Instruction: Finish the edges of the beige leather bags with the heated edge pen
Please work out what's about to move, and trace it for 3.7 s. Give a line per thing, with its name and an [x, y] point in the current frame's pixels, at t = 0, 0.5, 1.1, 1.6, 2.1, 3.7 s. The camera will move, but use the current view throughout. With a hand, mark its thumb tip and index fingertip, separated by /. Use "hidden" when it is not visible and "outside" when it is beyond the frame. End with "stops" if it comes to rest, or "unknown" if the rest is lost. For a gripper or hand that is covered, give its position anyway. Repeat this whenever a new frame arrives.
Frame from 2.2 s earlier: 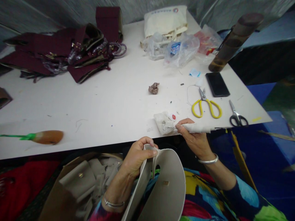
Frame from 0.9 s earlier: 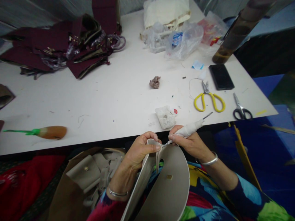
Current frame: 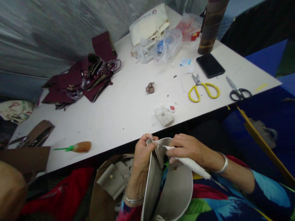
beige leather bag: [167, 181] [178, 201] [175, 208] [175, 214] outside [149, 185]
white wrapped heated edge pen: [188, 163] [190, 159] [190, 164] [194, 164] [207, 177] [193, 174]
left hand: [147, 143]/[138, 138] [153, 153]/[141, 148] [152, 159]/[142, 155] [154, 165]/[147, 151] [158, 169]/[150, 153] outside/[141, 213]
right hand: [157, 161]/[154, 157] [152, 160]/[153, 151] [153, 163]/[155, 157] [156, 165]/[157, 158] [162, 170]/[163, 168] [160, 165]/[158, 163]

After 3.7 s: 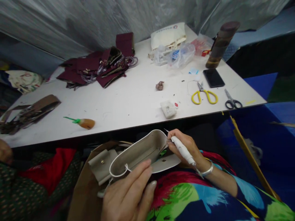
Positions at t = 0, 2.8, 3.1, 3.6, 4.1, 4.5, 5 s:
beige leather bag: [145, 157] [149, 171] [145, 166] [152, 159] [145, 149] [157, 146] [158, 145]
white wrapped heated edge pen: [183, 150] [179, 139] [176, 142] [176, 136] [193, 115] [187, 107] [183, 106]
left hand: [136, 179]/[139, 164] [139, 137]/[146, 127] [143, 141]/[149, 128] [150, 130]/[148, 130] [146, 123]/[144, 126] [156, 127]/[154, 130] [156, 127]/[155, 129]
right hand: [156, 143]/[155, 141] [151, 136]/[153, 130] [149, 134]/[152, 130] [152, 127]/[152, 124] [166, 111]/[167, 114] [163, 106]/[164, 109] [160, 106]/[161, 109]

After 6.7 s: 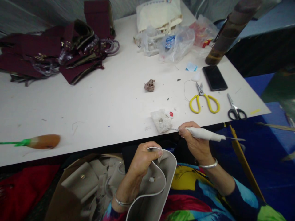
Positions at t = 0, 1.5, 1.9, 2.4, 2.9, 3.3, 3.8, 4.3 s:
beige leather bag: [154, 187] [153, 196] [154, 195] [156, 204] outside outside outside outside
white wrapped heated edge pen: [203, 134] [189, 139] [189, 142] [209, 170] [200, 185] [206, 187] [203, 192] [209, 198]
left hand: [150, 152]/[147, 153] [151, 156]/[147, 154] [151, 154]/[147, 152] [152, 157]/[147, 155] [156, 165]/[152, 163] [161, 174]/[156, 169] [163, 180]/[158, 171] [166, 185]/[160, 174]
right hand: [166, 129]/[166, 131] [155, 144]/[158, 148] [154, 146]/[157, 150] [166, 159]/[160, 151] [158, 174]/[160, 166] [161, 175]/[165, 170] [164, 176]/[164, 175] [166, 181]/[167, 180]

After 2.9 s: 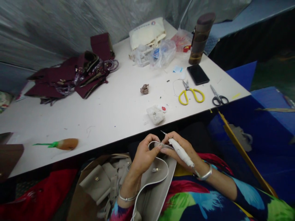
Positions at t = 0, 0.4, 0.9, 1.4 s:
beige leather bag: [155, 184] [157, 191] [159, 188] [159, 191]
white wrapped heated edge pen: [181, 152] [186, 154] [184, 158] [187, 160]
left hand: [148, 145]/[146, 144] [152, 150]/[149, 148] [153, 154]/[150, 148] [155, 156]/[151, 151]
right hand: [148, 149]/[151, 144] [152, 150]/[155, 147] [154, 152]/[155, 151] [156, 154]/[157, 153]

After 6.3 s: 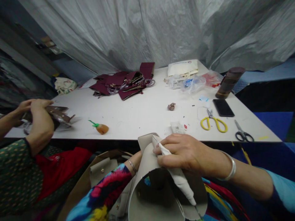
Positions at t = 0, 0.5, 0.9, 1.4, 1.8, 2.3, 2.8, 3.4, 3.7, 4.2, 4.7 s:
beige leather bag: [161, 187] [158, 180] [141, 174] [147, 180] [151, 176] [151, 177] [118, 165] [166, 172] [169, 169] [169, 164] [167, 165]
white wrapped heated edge pen: [177, 175] [163, 168] [151, 159] [144, 159] [150, 149] [150, 153] [187, 156] [210, 141] [205, 135] [198, 132] [191, 130]
right hand: [152, 160]/[149, 165] [136, 153]/[134, 154] [129, 145]/[128, 147] [128, 145]/[124, 146] [130, 139]/[132, 141] [129, 141]/[130, 143] [154, 144]/[150, 137] [180, 133]/[181, 135] [179, 129]/[179, 131] [174, 128]/[175, 131] [170, 128]/[171, 130]

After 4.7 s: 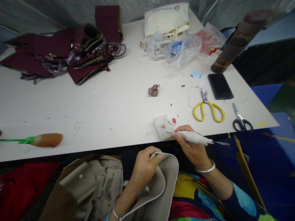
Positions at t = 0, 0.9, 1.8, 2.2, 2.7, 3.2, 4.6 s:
beige leather bag: [158, 190] [155, 204] [156, 200] [152, 196] [150, 197] [152, 200] [156, 219]
white wrapped heated edge pen: [193, 138] [192, 149] [205, 144] [196, 135] [190, 136] [186, 146] [204, 188]
left hand: [149, 155]/[149, 156] [151, 159]/[151, 159] [148, 158]/[147, 160] [143, 154]/[141, 154] [142, 153]/[140, 152] [144, 156]/[143, 156] [144, 161]/[141, 161]
right hand: [160, 134]/[161, 135] [158, 150]/[160, 152] [167, 138]/[168, 144] [162, 130]/[164, 133] [158, 132]/[160, 135] [152, 149]/[154, 152] [160, 174]/[153, 165]

